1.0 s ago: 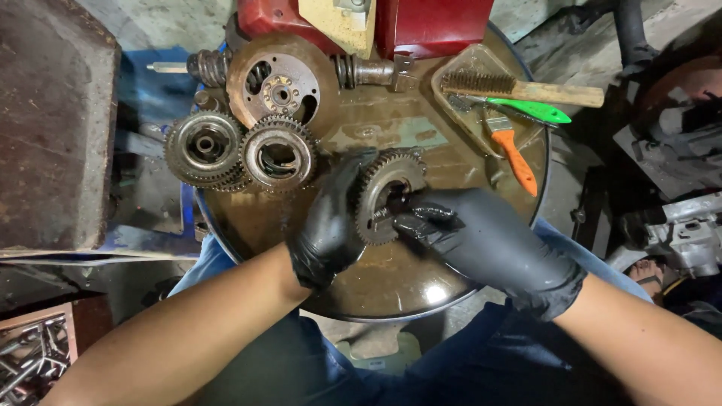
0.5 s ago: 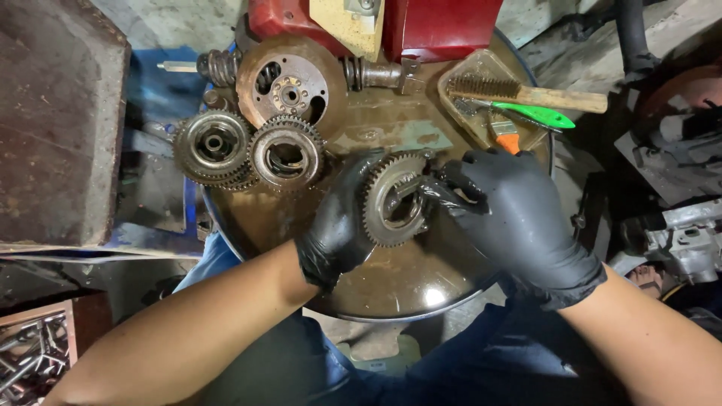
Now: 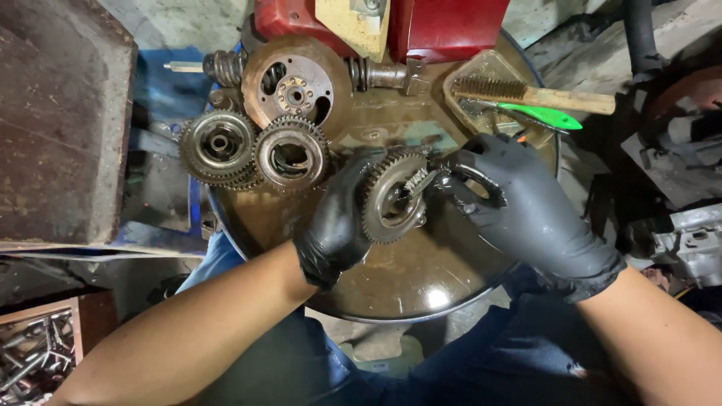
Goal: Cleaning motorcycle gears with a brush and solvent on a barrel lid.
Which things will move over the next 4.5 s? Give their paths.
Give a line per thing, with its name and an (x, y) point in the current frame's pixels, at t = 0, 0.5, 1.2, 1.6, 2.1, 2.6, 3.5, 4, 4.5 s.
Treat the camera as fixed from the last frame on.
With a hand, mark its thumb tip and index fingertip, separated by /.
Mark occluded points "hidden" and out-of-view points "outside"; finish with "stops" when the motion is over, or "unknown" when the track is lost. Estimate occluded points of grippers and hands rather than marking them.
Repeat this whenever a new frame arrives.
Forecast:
small black wire brush: (457, 170) (436, 194) (454, 180) (434, 197) (425, 199) (448, 173) (457, 169) (425, 215) (421, 216)
left hand: (402, 199)/(400, 155) (381, 200)/(402, 170) (385, 199)/(400, 172) (392, 192)/(407, 168) (368, 202)/(388, 170) (374, 186)/(378, 154) (396, 198)/(390, 147) (370, 192)/(344, 138) (392, 195)/(352, 145)
right hand: (456, 192)/(439, 167) (430, 234)/(416, 204) (452, 201)/(441, 178) (418, 220)/(419, 200) (422, 214)/(410, 204) (463, 201)/(442, 178) (478, 196)/(446, 167) (422, 237)/(406, 222) (413, 234)/(409, 224)

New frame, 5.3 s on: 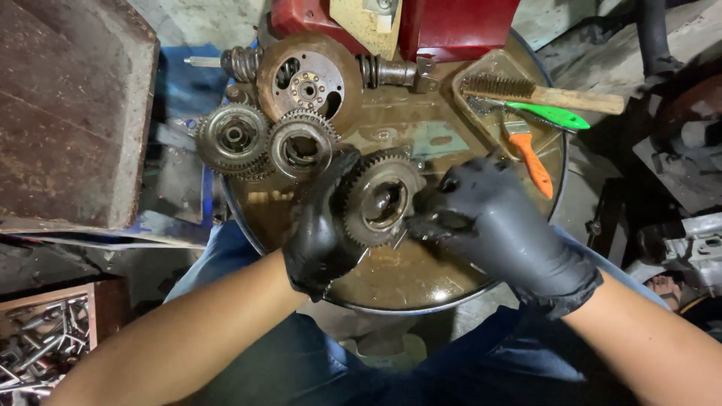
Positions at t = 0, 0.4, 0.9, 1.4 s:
toothed steel gear: (381, 198) (383, 208) (382, 217) (374, 222)
left hand: (382, 203)/(374, 160) (384, 204)/(384, 168) (385, 226)/(370, 178) (367, 225)/(349, 177)
right hand: (421, 225)/(424, 209) (427, 226)/(431, 213) (430, 227)/(430, 218) (440, 215)/(440, 205)

